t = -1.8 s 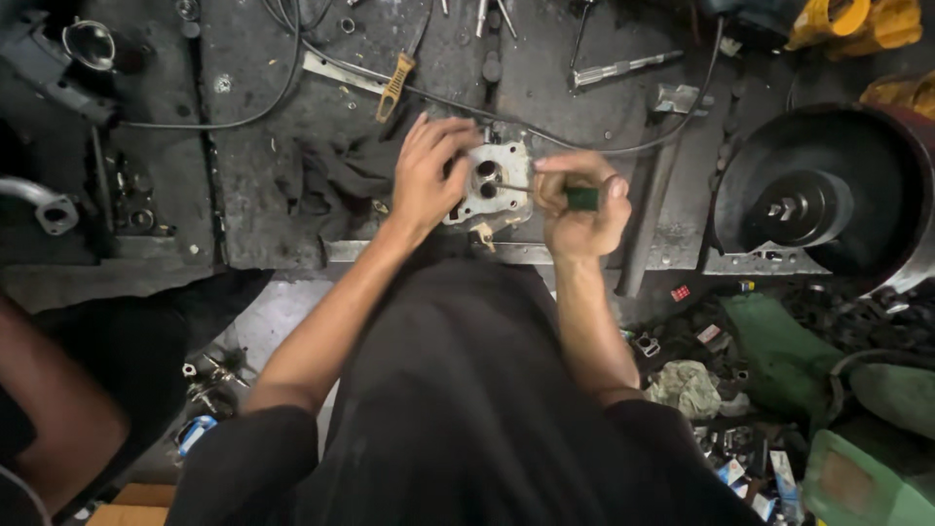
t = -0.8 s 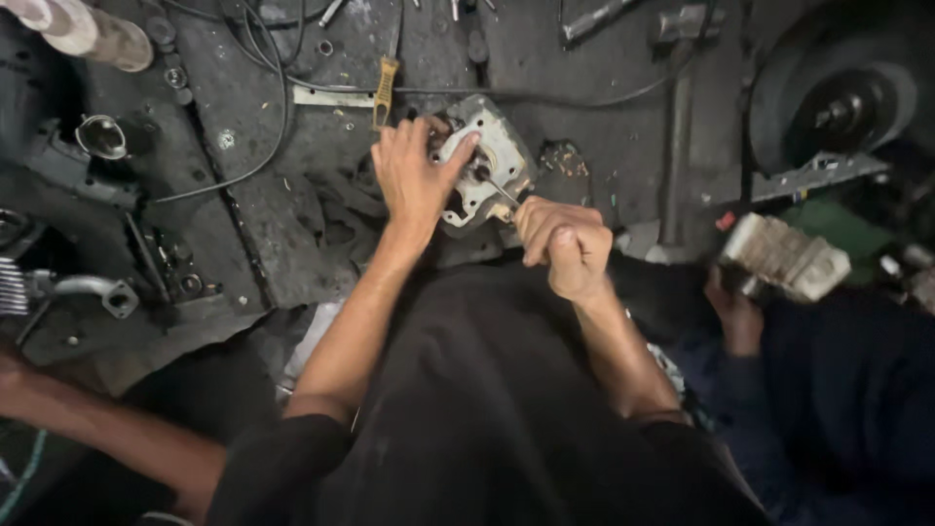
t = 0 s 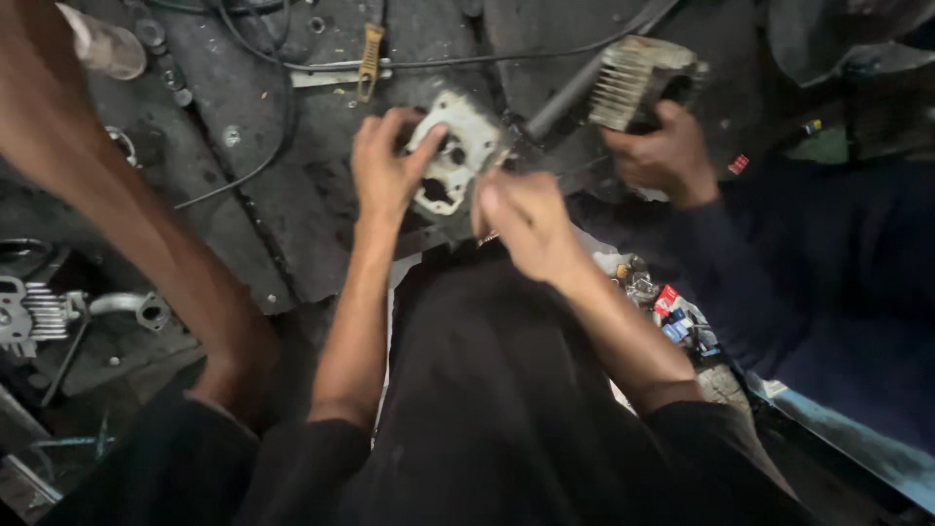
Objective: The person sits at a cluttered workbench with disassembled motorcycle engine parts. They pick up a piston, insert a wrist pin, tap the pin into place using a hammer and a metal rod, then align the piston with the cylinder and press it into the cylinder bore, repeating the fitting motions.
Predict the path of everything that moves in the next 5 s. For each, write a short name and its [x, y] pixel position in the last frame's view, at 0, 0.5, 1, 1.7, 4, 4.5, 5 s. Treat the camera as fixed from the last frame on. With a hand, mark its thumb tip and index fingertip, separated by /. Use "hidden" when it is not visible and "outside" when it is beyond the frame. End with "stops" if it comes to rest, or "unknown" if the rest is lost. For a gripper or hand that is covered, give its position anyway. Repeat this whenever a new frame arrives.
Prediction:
silver cylinder head: [451, 156] [431, 158] [427, 154] [427, 154] [427, 154] [427, 154] [442, 160]
green-handled screwdriver: [511, 209] [589, 284] [560, 274] [478, 166] [183, 46] stops
metal piston: hidden hidden hidden hidden hidden [587, 196] [618, 147]
left hand: [443, 129]/[418, 120] [396, 147]/[381, 132] [335, 222]/[319, 200] [422, 253]/[437, 207] outside [566, 222]/[559, 105] [435, 131]/[418, 99]
right hand: [501, 196]/[501, 228] [616, 343]/[602, 344] [580, 341]/[574, 348] [482, 151]/[450, 147] [541, 209]/[533, 184] [570, 212]/[579, 159] [597, 157]/[627, 121]

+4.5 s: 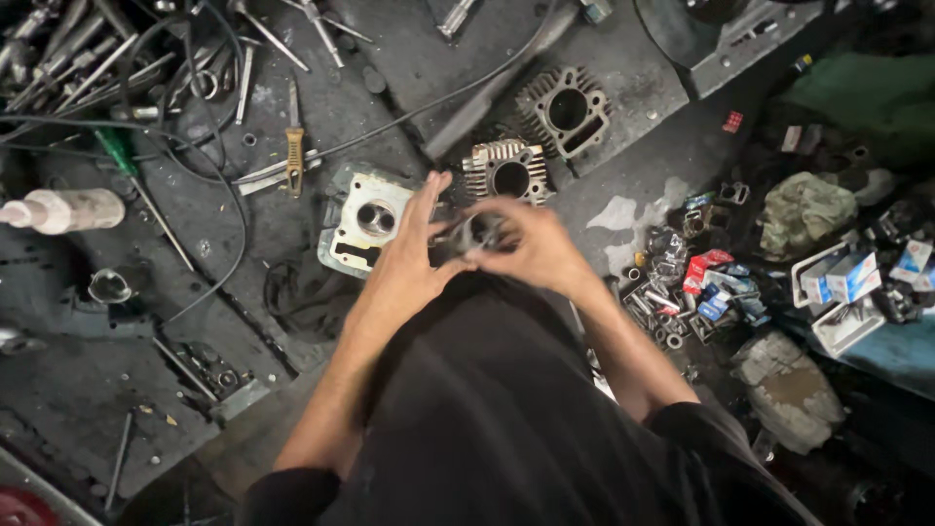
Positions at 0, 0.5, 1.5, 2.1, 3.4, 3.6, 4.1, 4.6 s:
metal piston: [486, 234] [512, 181] [512, 183] [508, 186] [578, 110] [573, 111] [566, 115] [565, 110]
left hand: [470, 263]/[427, 171] [347, 210]/[325, 188] [356, 209]/[335, 192] [502, 235]/[492, 147] stops
right hand: [473, 253]/[473, 203] [497, 193]/[512, 157] [491, 196]/[519, 157] [496, 208]/[523, 167] [568, 137]/[604, 87] [558, 137]/[599, 96] [552, 138]/[589, 111] [551, 142]/[587, 91]

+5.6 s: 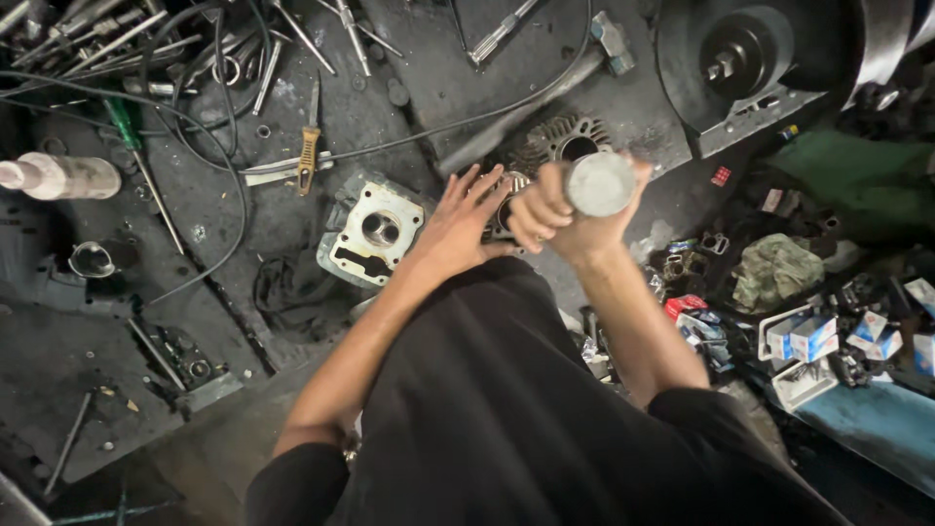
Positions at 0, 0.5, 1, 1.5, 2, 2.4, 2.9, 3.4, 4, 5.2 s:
silver cylinder head: [374, 232] [374, 232] [374, 232] [374, 232] [374, 232] [374, 232] [385, 221] [293, 255] [218, 292] [218, 292]
tan finned cylinder block: [507, 205] [500, 214] [490, 225] [490, 225] [490, 225] [490, 225] [494, 215] [497, 216] [465, 238] [403, 225]
metal piston: [600, 184] [528, 225] [458, 200] outside outside hidden hidden hidden hidden hidden
left hand: [508, 252]/[510, 175] [520, 274]/[516, 200] [462, 254]/[464, 182] outside outside [339, 140]/[291, 87] [428, 273]/[372, 197] [322, 311]/[277, 243] [300, 289]/[265, 250] [397, 208]/[383, 165]
right hand: [650, 157]/[579, 218] [572, 185]/[502, 206] [485, 167]/[449, 192] [489, 189]/[480, 198] [509, 205]/[502, 211] [516, 214]/[513, 210] [525, 230]/[521, 201] [510, 256]/[487, 226] [520, 192]/[500, 191] [435, 252]/[442, 179]

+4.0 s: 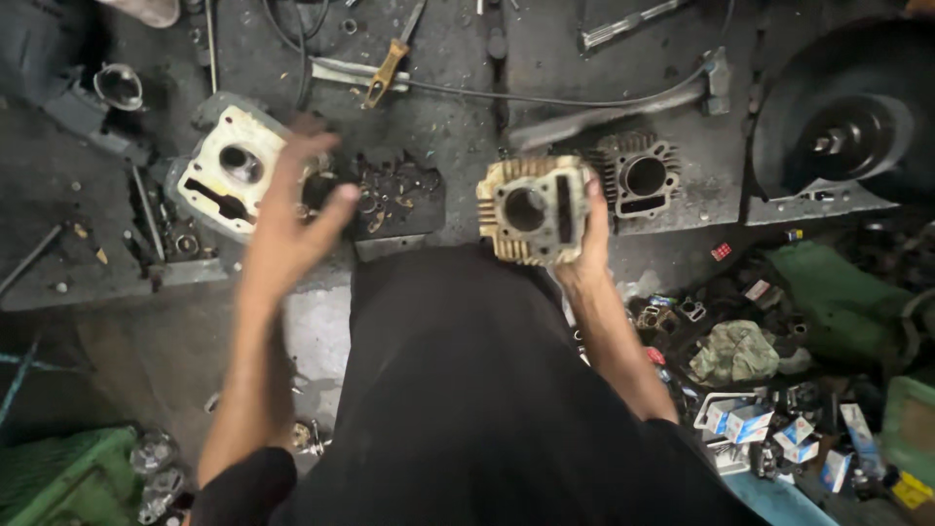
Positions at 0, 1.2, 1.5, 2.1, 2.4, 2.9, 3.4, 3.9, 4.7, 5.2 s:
tan finned cylinder block: [532, 210] [474, 174] [472, 175] [456, 179] [460, 178] [471, 177] [413, 194] [416, 196] [440, 182] [440, 192]
steel engine valve: outside outside outside outside outside outside outside outside [492, 207] [481, 196]
left hand: [349, 198]/[328, 145] [461, 158]/[466, 109] [480, 174]/[455, 131] [471, 172]/[470, 133] [469, 170]/[471, 137] [475, 177]/[459, 127] [445, 217]/[434, 176] [452, 205]/[440, 175] [460, 166]/[447, 166] [462, 191]/[428, 152]
right hand: [589, 188]/[567, 180] [479, 216]/[517, 146] [495, 211]/[503, 162] [482, 216]/[490, 196] [483, 215]/[491, 193] [511, 169]/[524, 147] outside outside [491, 223]/[489, 208] [492, 218]/[491, 210]

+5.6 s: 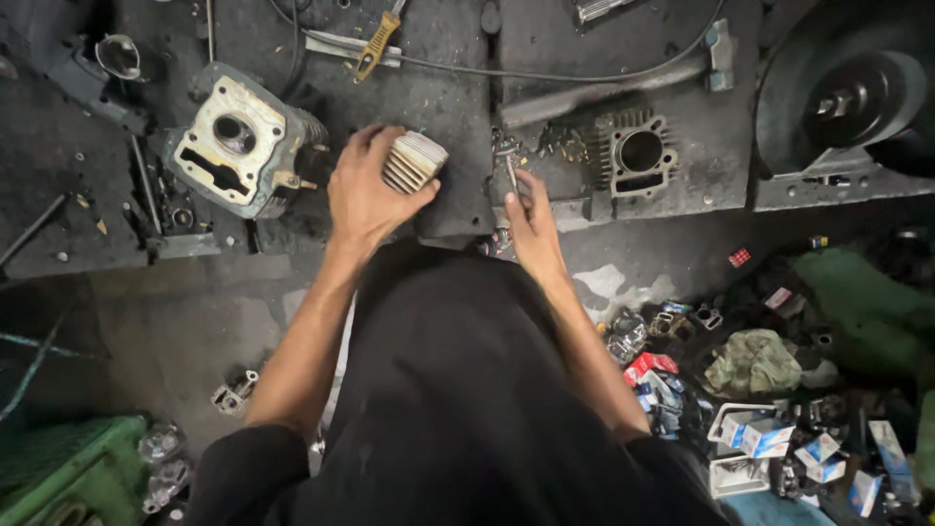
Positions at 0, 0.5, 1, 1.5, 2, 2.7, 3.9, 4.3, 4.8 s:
tan finned cylinder block: [411, 164] [405, 160] [399, 175] [390, 179] stops
steel engine valve: [511, 171] [508, 176] [535, 186] [566, 197] [599, 210] [468, 196] [460, 194] [467, 187] [555, 175]
left hand: [430, 183]/[398, 129] [432, 164]/[397, 120] [415, 176]/[395, 152] [392, 180]/[377, 152] [383, 179]/[379, 155] stops
right hand: [510, 201]/[517, 176] [501, 187]/[504, 175] [523, 195]/[519, 203] [521, 201]/[520, 206] [544, 219]/[531, 209] [478, 218]/[480, 217] [475, 218]/[481, 221] [480, 217]/[482, 221] [526, 211]/[518, 210]

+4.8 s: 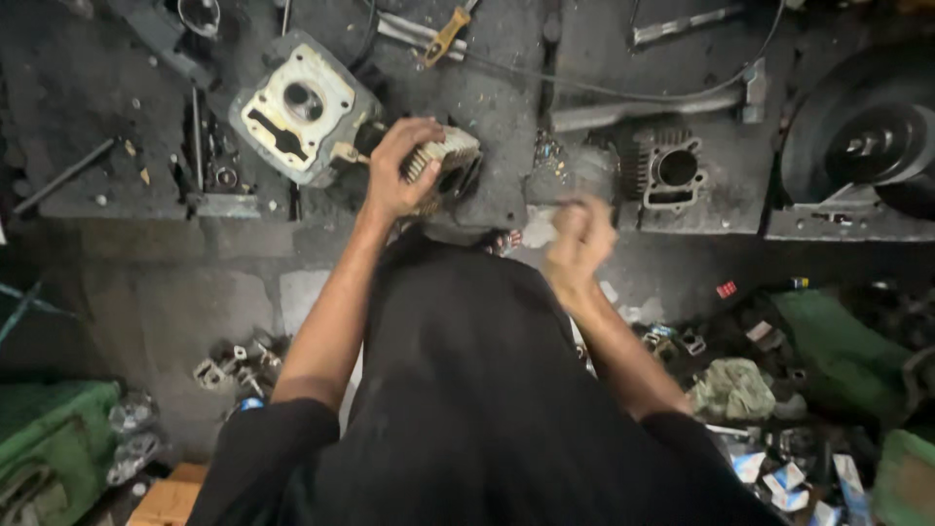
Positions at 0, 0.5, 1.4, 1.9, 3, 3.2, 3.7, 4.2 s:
tan finned cylinder block: [441, 164] [443, 164] [444, 161] [458, 174] [463, 167] [469, 172] [474, 167] [493, 163]
steel engine valve: [587, 183] [539, 213] [490, 203] hidden hidden hidden hidden hidden
thin metal rod: outside outside outside outside [585, 2] [639, 95] [669, 193] [663, 149]
left hand: [439, 161]/[436, 136] [440, 160]/[437, 135] [438, 161]/[437, 137] [459, 110]/[448, 104] [449, 206]/[466, 129] [449, 202]/[483, 142] [460, 196]/[492, 148] [473, 138]/[474, 127]
right hand: [564, 211]/[556, 210] [534, 213]/[534, 219] [498, 220]/[504, 225] [535, 44]/[530, 26] [580, 55]/[602, 55] [642, 171]/[629, 168] [600, 213]/[587, 207] [584, 185]/[582, 183]

